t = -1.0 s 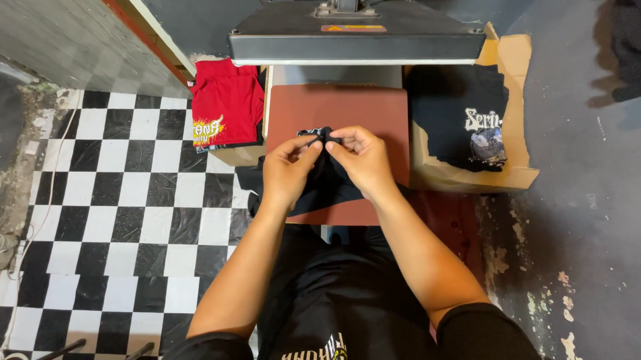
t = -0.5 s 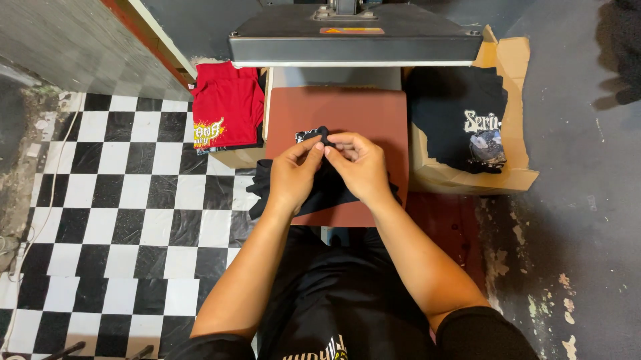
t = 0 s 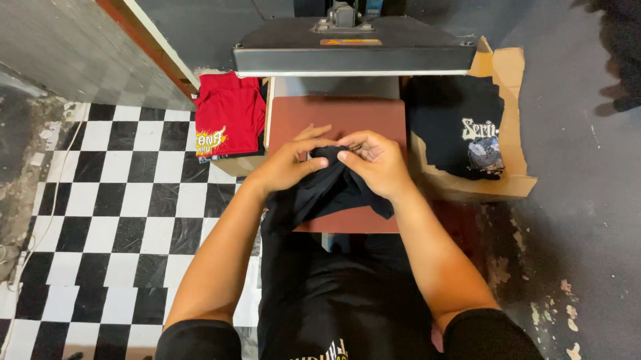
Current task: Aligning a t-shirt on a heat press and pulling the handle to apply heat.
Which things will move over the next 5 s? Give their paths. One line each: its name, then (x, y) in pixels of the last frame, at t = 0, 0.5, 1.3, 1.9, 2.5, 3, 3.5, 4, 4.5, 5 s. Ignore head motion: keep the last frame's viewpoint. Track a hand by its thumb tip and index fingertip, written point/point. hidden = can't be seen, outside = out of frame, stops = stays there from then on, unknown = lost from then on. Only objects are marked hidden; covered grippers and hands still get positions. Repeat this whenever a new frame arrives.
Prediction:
black garment with white circular print: (322, 188) (335, 182) (334, 165) (335, 156) (331, 145) (332, 149) (270, 158) (169, 175) (158, 149) (173, 129)
left hand: (328, 165)/(334, 143) (307, 168)/(303, 151) (277, 129)/(268, 122) (272, 104)/(266, 99) (288, 209)/(286, 203) (280, 213)/(290, 205) (203, 164)/(199, 155) (79, 157)/(70, 151) (105, 163)/(102, 157) (116, 111)/(112, 104)
right hand: (338, 157)/(340, 141) (379, 135)/(385, 119) (403, 123)/(406, 114) (414, 105)/(412, 94) (372, 206)/(369, 200) (372, 209)/(368, 203) (351, 157)/(347, 145) (246, 136)/(240, 126) (225, 150)/(220, 142) (227, 103)/(225, 95)

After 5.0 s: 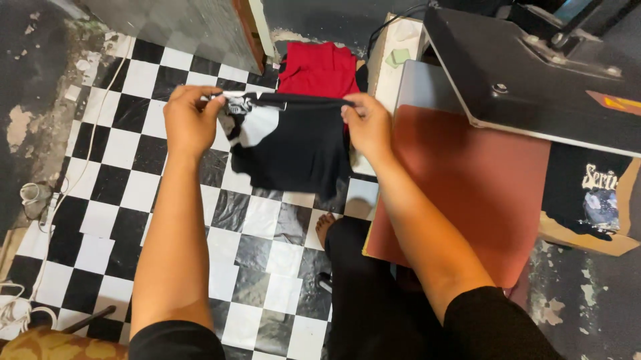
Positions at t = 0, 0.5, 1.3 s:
black garment with white circular print: (290, 140) (313, 75) (326, 102)
left hand: (222, 101)/(220, 92) (266, 130)/(263, 113) (337, 189)/(337, 180)
right hand: (347, 110)/(347, 99) (346, 138)/(345, 125) (386, 199)/(383, 190)

